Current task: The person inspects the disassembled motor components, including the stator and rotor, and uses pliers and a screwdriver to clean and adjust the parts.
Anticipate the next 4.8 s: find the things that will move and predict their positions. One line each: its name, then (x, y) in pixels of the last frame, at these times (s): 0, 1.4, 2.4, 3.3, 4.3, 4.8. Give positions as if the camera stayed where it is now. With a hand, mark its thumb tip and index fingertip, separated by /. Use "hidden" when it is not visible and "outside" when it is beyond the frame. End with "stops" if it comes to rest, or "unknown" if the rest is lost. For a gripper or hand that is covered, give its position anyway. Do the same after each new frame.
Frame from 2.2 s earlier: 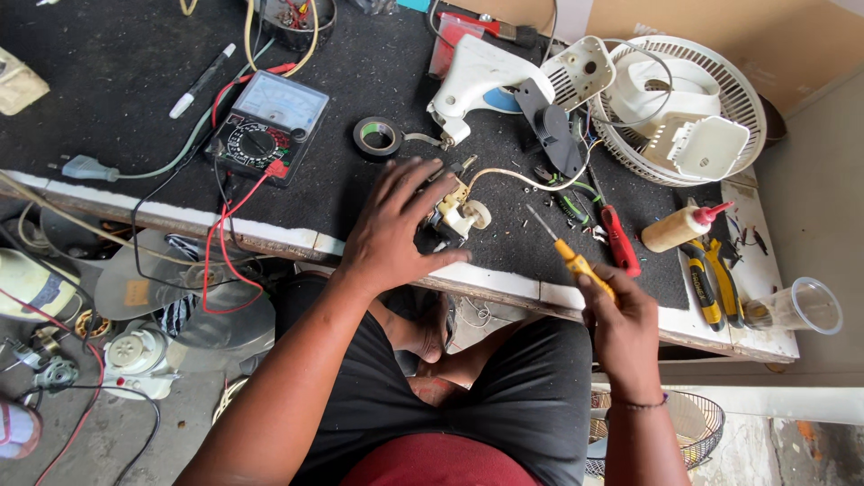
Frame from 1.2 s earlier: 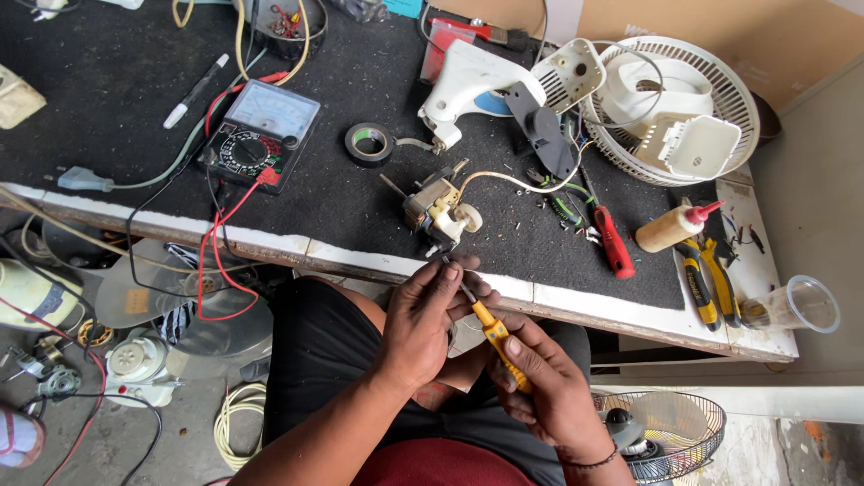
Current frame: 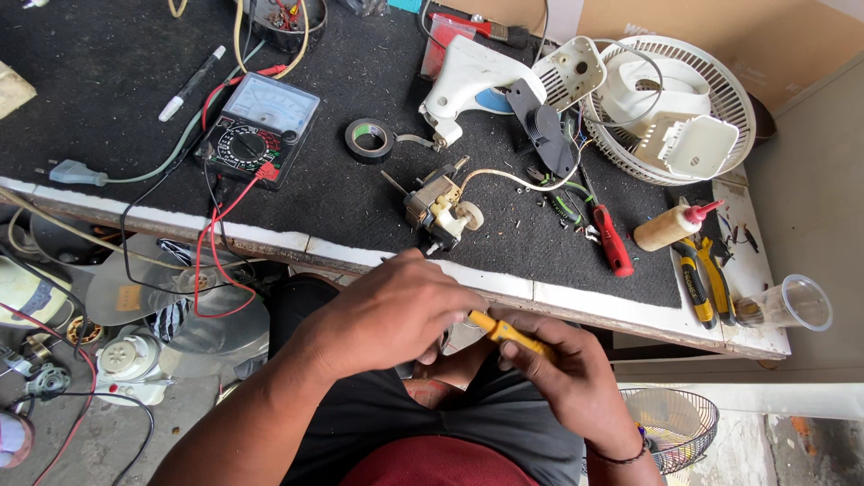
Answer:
yellow-handled screwdriver: (505, 333) (541, 236) (552, 242) stops
motor stator with yellow coil: (440, 207) (441, 208) (452, 194) (467, 192) (439, 175) (422, 165)
left hand: (461, 317)/(479, 311) (400, 209)/(386, 170) (450, 220)/(382, 161) (465, 232)/(453, 161) (446, 214)/(418, 156) (444, 193)/(408, 148)
right hand: (505, 351)/(494, 319) (542, 255)/(544, 224) (454, 243)/(487, 196) (470, 234)/(488, 188) (469, 244)/(485, 195) (477, 246)/(484, 209)

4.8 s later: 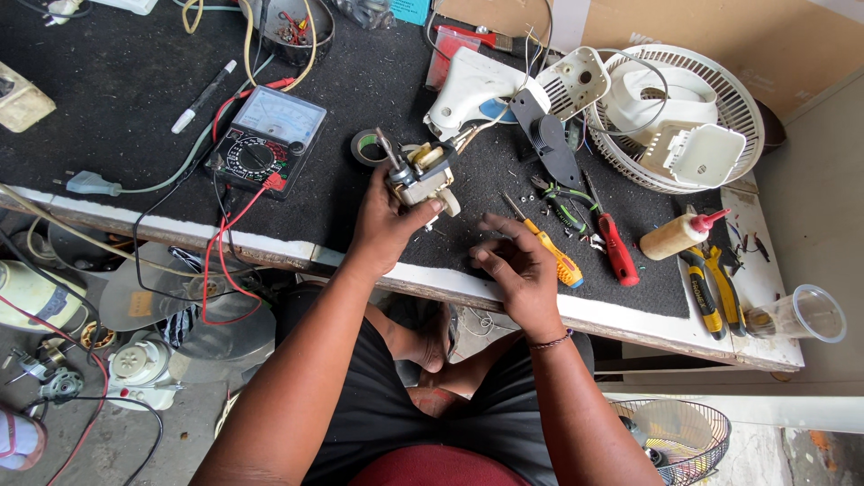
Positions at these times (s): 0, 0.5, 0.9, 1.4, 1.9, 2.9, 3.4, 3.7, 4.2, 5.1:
yellow-handled screwdriver: (551, 250) (547, 243) (590, 241) (539, 233) (531, 233) (482, 220) (501, 208) (504, 189) (486, 184) (480, 163)
motor stator with yellow coil: (424, 175) (456, 204) (464, 206) (474, 225) (471, 224) (468, 219) (469, 214) (470, 212) (466, 207) (462, 205)
left hand: (445, 202)/(410, 158) (457, 236)/(446, 169) (462, 242)/(454, 172) (453, 256)/(472, 188) (454, 253)/(471, 188) (459, 255)/(469, 187) (459, 250)/(463, 181) (460, 247)/(461, 179) (460, 242)/(455, 177) (456, 240)/(450, 177)
right hand: (479, 255)/(485, 218) (542, 270)/(557, 240) (611, 263)/(608, 231) (544, 249)/(546, 226) (538, 249)/(539, 225) (510, 233)/(490, 206) (508, 220)/(517, 208) (525, 202)/(487, 183) (502, 165)/(543, 185) (491, 167)/(469, 154)

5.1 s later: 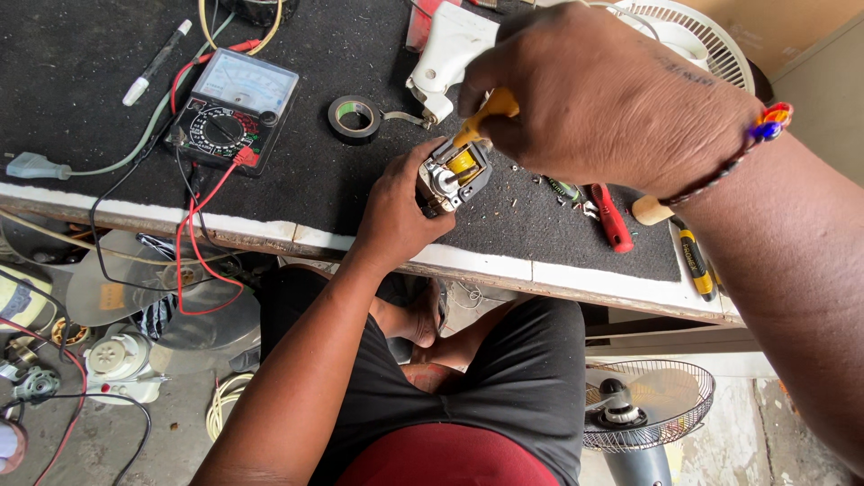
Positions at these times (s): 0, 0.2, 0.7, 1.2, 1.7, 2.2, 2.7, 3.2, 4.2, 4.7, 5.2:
yellow-handled screwdriver: (479, 121) (482, 118) (482, 113) (498, 120) (592, 186) (535, 196) hidden hidden hidden hidden hidden
motor stator with yellow coil: (454, 174) (454, 172) (454, 172) (453, 171) (456, 174) (465, 184) (471, 193) stops
left hand: (449, 212)/(440, 143) (451, 210)/(440, 143) (451, 209)/(439, 140) (449, 209)/(438, 140) (449, 210)/(444, 136) (449, 213)/(460, 147) (452, 221)/(476, 161) stops
right hand: (491, 126)/(465, 113) (485, 137)/(462, 121) (493, 108)/(501, 106) (530, 133)/(465, 116) (588, 206)/(597, 176) (538, 195)/(547, 179) (466, 194)/(477, 192) (480, 204)/(481, 197) (477, 200)/(483, 190) (477, 202)/(475, 193) (482, 205)/(479, 198)

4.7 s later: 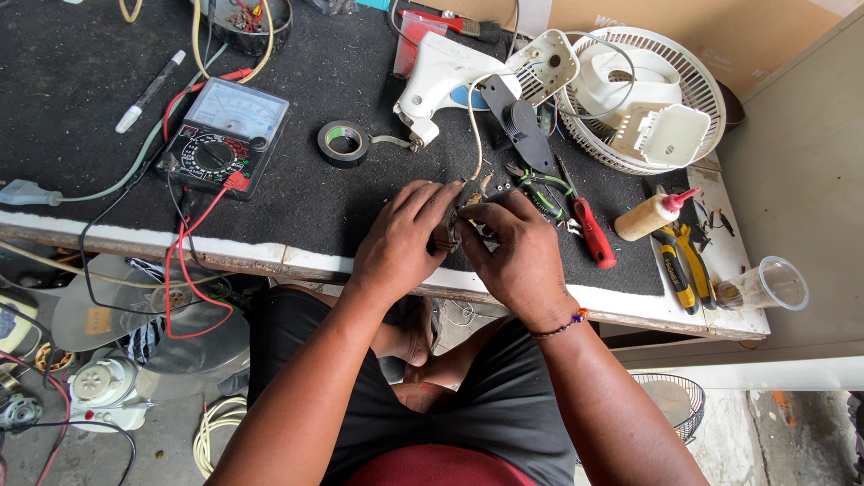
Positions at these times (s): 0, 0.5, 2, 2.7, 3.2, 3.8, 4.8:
motor stator with yellow coil: (456, 219) (457, 218) (458, 215) (451, 207) (444, 203) stops
metal rotor with shaft: hidden hidden hidden hidden (452, 216) (459, 218) (537, 213)
left hand: (440, 243)/(460, 185) (441, 240)/(461, 185) (440, 241)/(460, 182) (434, 237)/(447, 170) (436, 235)/(444, 170) (435, 236)/(447, 172) (435, 234)/(437, 165)
right hand: (462, 223)/(459, 215) (466, 226)/(463, 220) (556, 213)/(561, 205) (532, 206)/(535, 197) (443, 232)/(458, 208) (451, 231)/(467, 212) (551, 222)/(548, 209)

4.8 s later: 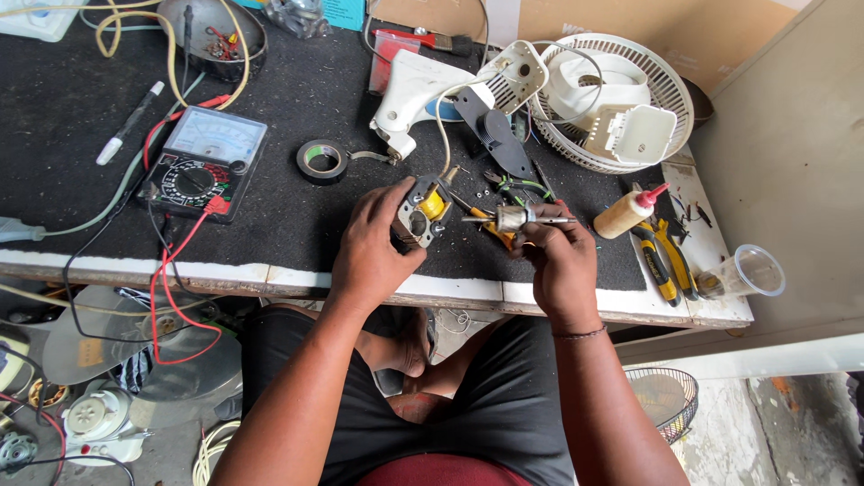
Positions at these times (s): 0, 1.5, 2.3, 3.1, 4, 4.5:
motor stator with yellow coil: (423, 212) (416, 206) (415, 208) (416, 209) (437, 224) (442, 228)
metal rotor with shaft: (513, 219) (489, 185) stops
left hand: (415, 245)/(411, 178) (413, 237)/(402, 176) (409, 237)/(401, 175) (409, 239)/(402, 178) (425, 249)/(425, 199) (430, 258)/(438, 202)
right hand: (526, 226)/(523, 214) (495, 195)/(506, 182) (505, 196)/(517, 179) (483, 237)/(495, 212) (428, 251)/(466, 194) (448, 228)/(456, 197)

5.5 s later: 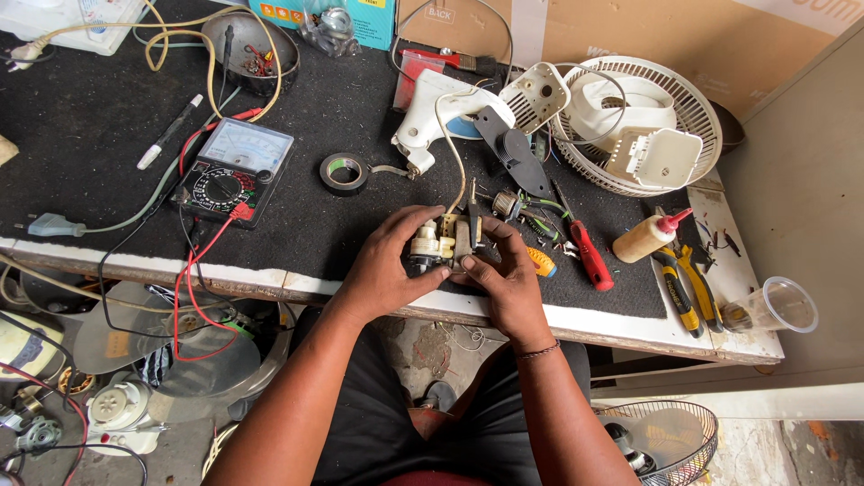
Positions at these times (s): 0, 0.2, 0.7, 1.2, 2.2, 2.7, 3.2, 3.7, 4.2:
motor stator with yellow coil: (456, 239) (452, 242) (442, 240) (440, 244) (444, 239) (449, 239) (440, 238) stops
yellow and black pliers: (682, 279) (682, 279) (682, 279) (682, 279) (682, 279) (687, 266) (719, 296) (520, 272) (501, 260)
right hand: (464, 260)/(480, 224) (457, 262)/(475, 223) (462, 260)/(466, 230) (461, 249)/(474, 249) (685, 261)/(695, 255) (669, 270)/(705, 261) (691, 330)/(695, 297) (548, 305)/(530, 245) (545, 294)/(511, 228)

